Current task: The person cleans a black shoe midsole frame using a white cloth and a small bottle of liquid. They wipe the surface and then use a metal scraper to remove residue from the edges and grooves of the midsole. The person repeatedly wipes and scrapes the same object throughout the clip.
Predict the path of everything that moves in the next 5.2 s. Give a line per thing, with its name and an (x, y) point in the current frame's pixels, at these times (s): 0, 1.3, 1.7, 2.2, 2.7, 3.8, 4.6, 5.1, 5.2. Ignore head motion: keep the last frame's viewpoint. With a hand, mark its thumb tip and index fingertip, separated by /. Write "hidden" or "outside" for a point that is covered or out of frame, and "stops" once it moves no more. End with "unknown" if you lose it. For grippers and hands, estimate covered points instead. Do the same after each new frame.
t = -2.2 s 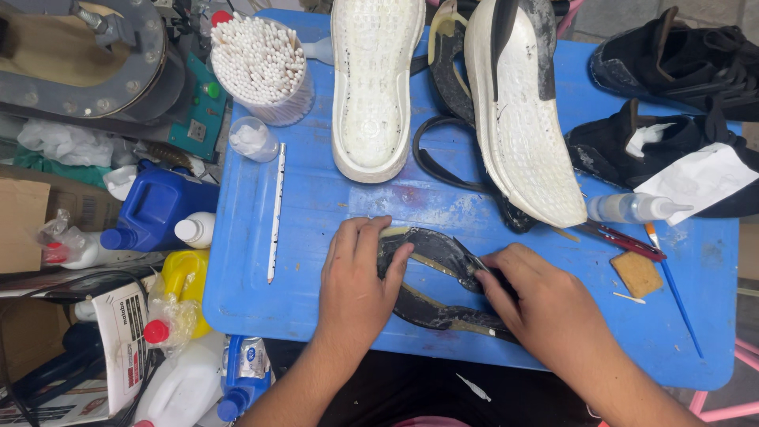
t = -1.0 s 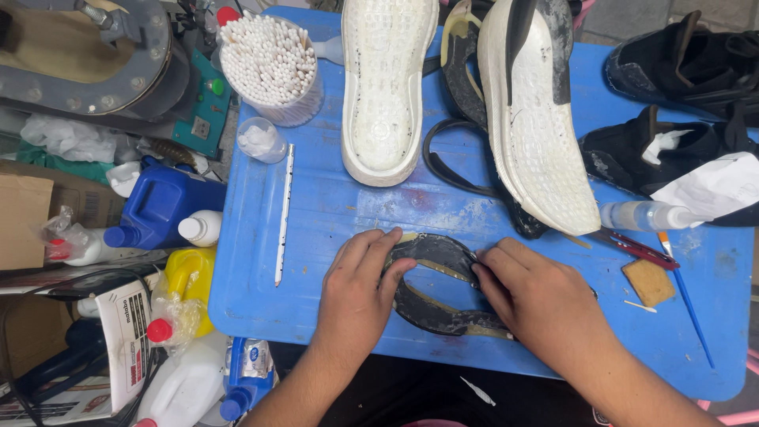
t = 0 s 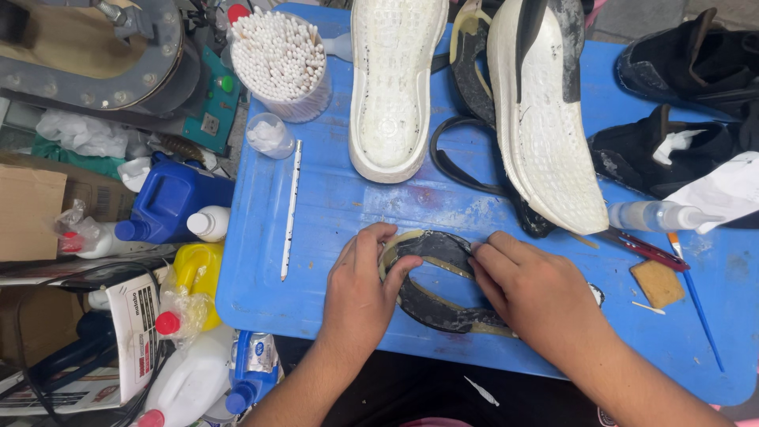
black shoe midsole frame: (467, 287) (479, 292) (492, 293) (507, 297) (493, 290) (482, 313) (465, 305) stops
grey and red utility knife scraper: (477, 253) (522, 273) (568, 300) (632, 279) (646, 279) (624, 285) (617, 287) (623, 287) (625, 285)
left hand: (419, 261)/(389, 231) (427, 247)/(419, 219) (424, 222)/(405, 220) (463, 263)/(480, 232) (499, 300)/(504, 266) (502, 324)/(505, 282) (503, 274)/(495, 265) (494, 265)/(488, 259) (491, 264)/(490, 255)
right hand: (477, 272)/(481, 259) (516, 273)/(515, 260) (569, 288)/(555, 274) (660, 271)/(636, 253) (677, 271)/(655, 252) (579, 282)/(613, 282) (571, 287)/(607, 284) (570, 289)/(612, 283) (573, 290)/(616, 284)

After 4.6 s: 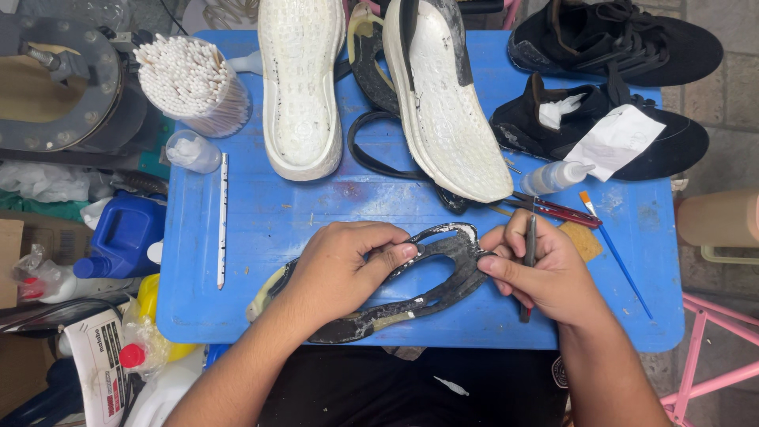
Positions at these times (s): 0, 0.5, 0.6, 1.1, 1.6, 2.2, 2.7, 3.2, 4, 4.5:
black shoe midsole frame: (391, 288) (391, 286) (392, 284) (400, 265) (384, 267) (387, 263) (383, 261) (381, 266) (374, 268) (377, 255)
grey and red utility knife scraper: (529, 253) (534, 253) (535, 250) (528, 250) (537, 253) (533, 254) (539, 251) (537, 254) (471, 280) (455, 286)
left hand: (411, 251)/(410, 246) (402, 244)/(403, 242) (399, 244)/(404, 237) (416, 261)/(410, 227) (432, 282)/(433, 257) (451, 292)/(432, 270) (447, 283)/(425, 258) (344, 270)/(341, 250) (354, 305)/(354, 279) (379, 305)/(374, 279)
right hand: (490, 260)/(520, 252) (491, 262)/(525, 250) (493, 263)/(528, 250) (483, 265)/(522, 248) (487, 265)/(527, 257) (485, 269)/(524, 261) (488, 263)/(526, 251) (489, 262)/(526, 254) (453, 294)/(453, 268) (454, 304)/(442, 271)

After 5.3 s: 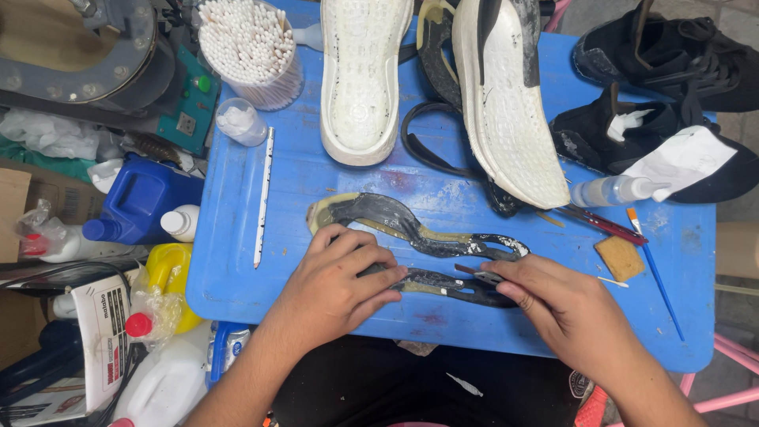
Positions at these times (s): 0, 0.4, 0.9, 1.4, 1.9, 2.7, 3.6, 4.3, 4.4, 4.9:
grey and red utility knife scraper: (496, 281) (501, 283) (499, 272) (493, 268) (488, 267) (485, 268) (477, 266) (468, 260) (472, 261) (476, 261)
left hand: (398, 298)/(405, 276) (360, 285)/(387, 277) (393, 272)/(405, 243) (414, 255)/(418, 235) (416, 255)/(418, 238) (408, 248)/(413, 222) (410, 240)/(418, 229) (407, 239)/(411, 223) (407, 238)/(407, 224) (405, 235)/(404, 224)
right hand: (501, 292)/(490, 265) (518, 315)/(490, 265) (502, 299)/(474, 243) (496, 300)/(462, 258) (501, 298)/(457, 258) (499, 300)/(447, 253) (495, 297)/(445, 253) (487, 292)/(441, 249) (488, 292)/(441, 250) (487, 294)/(447, 252)

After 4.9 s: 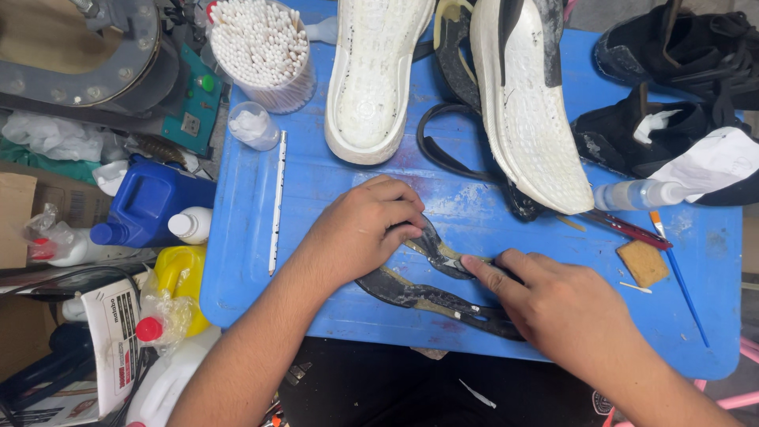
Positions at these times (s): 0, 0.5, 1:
right hand: (504, 300)/(462, 256) (474, 300)/(446, 252) (477, 301)/(452, 260)

